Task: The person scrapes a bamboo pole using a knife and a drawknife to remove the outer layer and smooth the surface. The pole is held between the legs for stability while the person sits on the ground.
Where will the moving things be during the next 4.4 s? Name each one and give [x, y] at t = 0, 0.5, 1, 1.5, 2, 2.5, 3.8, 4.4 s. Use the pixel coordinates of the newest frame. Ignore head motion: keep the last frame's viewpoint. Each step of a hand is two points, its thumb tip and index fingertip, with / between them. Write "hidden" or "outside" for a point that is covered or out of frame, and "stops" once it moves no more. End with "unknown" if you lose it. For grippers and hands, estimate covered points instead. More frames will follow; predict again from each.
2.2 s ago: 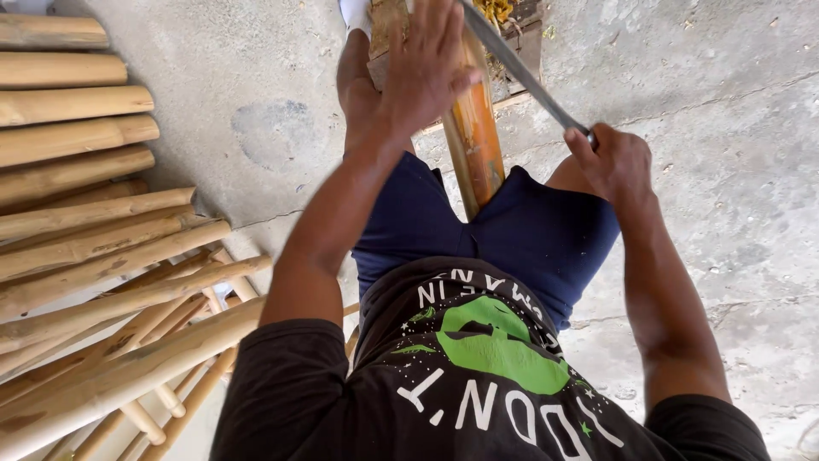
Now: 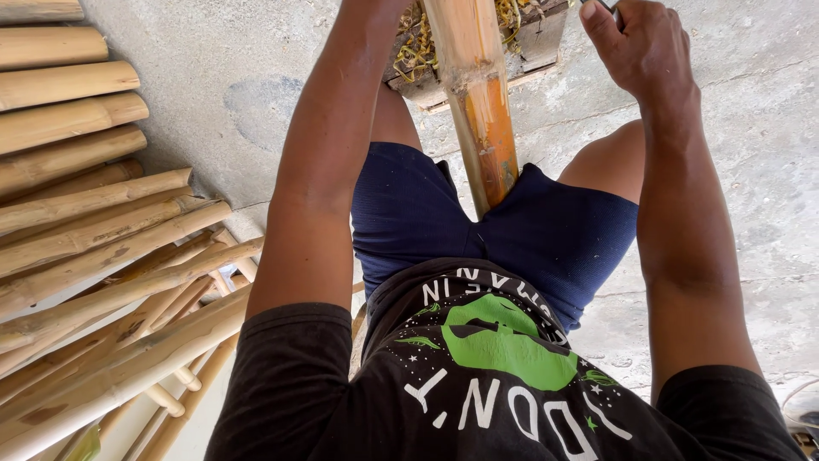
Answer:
long steel knife: [607, 6] [558, 39] [515, 68] [523, 20] [489, 31] [458, 41] [524, 46] [502, 86]
thick partly scraped bamboo pole: [466, 45] [466, 45] [466, 45] [466, 45] [466, 45] [466, 45] [405, 69] [406, 89]
right hand: [586, 15]/[624, 57] outside [544, 99]/[571, 118] [535, 55]/[567, 39] unknown

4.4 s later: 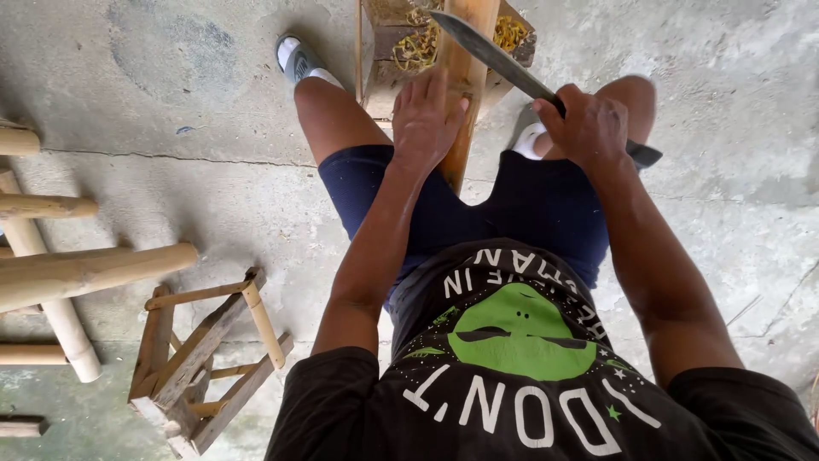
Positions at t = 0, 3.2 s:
long steel knife: [531, 86] outside
thick partly scraped bamboo pole: [466, 54] [474, 8]
right hand: [536, 103]/[561, 113] outside

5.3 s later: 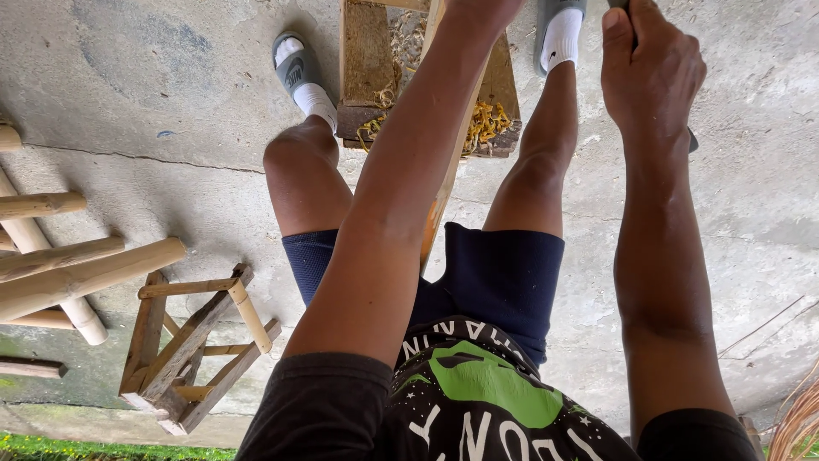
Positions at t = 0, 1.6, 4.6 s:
long steel knife: [618, 5] hidden outside
thick partly scraped bamboo pole: [463, 122] [435, 90] [468, 112]
left hand: [510, 0]/[503, 1] [510, 9]/outside unknown

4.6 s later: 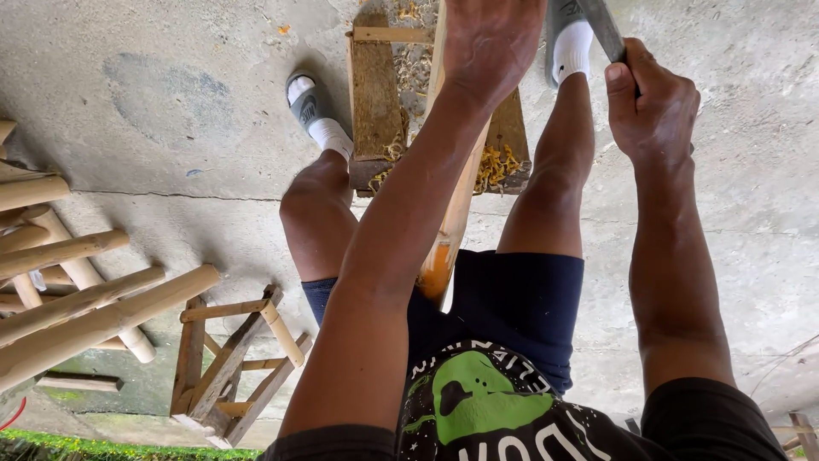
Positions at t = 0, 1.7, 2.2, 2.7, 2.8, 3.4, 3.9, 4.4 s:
long steel knife: [610, 38] [616, 46] [588, 51] [585, 129] [571, 154] [543, 280] [545, 277] [546, 263]
right hand: [611, 62]/[612, 61] [619, 74]/[622, 66] [592, 78]/[588, 72] [592, 163]/[595, 144] [584, 191]/[585, 178] [556, 304]/[565, 282] [554, 301]/[567, 278] [555, 285]/[565, 264]

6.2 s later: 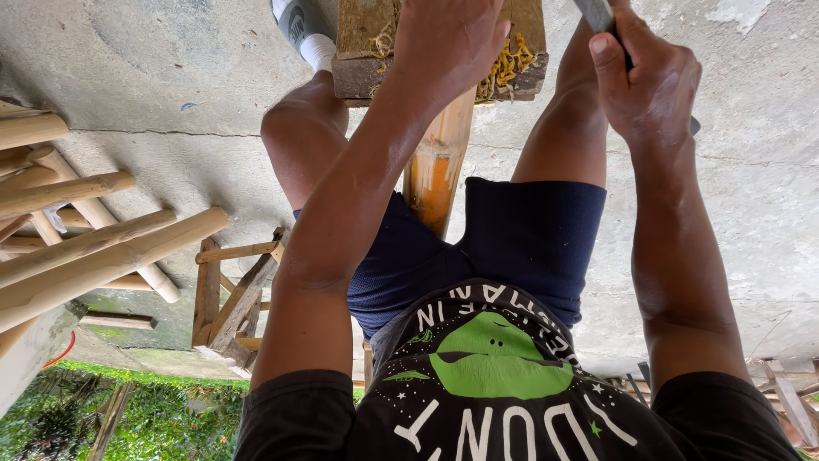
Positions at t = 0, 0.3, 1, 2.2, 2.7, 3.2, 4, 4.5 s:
long steel knife: [599, 18] outside [591, 10] outside [553, 54] [551, 99] outside outside
right hand: [601, 37]/[607, 15] [614, 9]/[617, 15] [607, 30]/[602, 35] outside [574, 86]/[580, 79] [560, 131]/[575, 115] outside outside

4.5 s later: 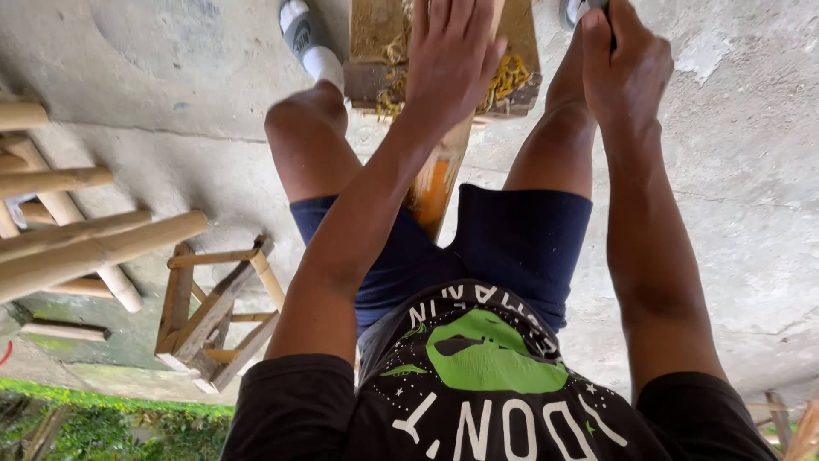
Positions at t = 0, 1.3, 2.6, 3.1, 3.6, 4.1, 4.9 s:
long steel knife: [596, 6] [523, 182] [540, 169] [556, 120] [543, 163] [553, 133] [554, 130]
right hand: [603, 17]/[603, 40] [536, 197]/[548, 181] [549, 194]/[563, 184] [559, 147]/[569, 144] [552, 187]/[571, 176] [559, 161]/[582, 165] [559, 157]/[579, 161]

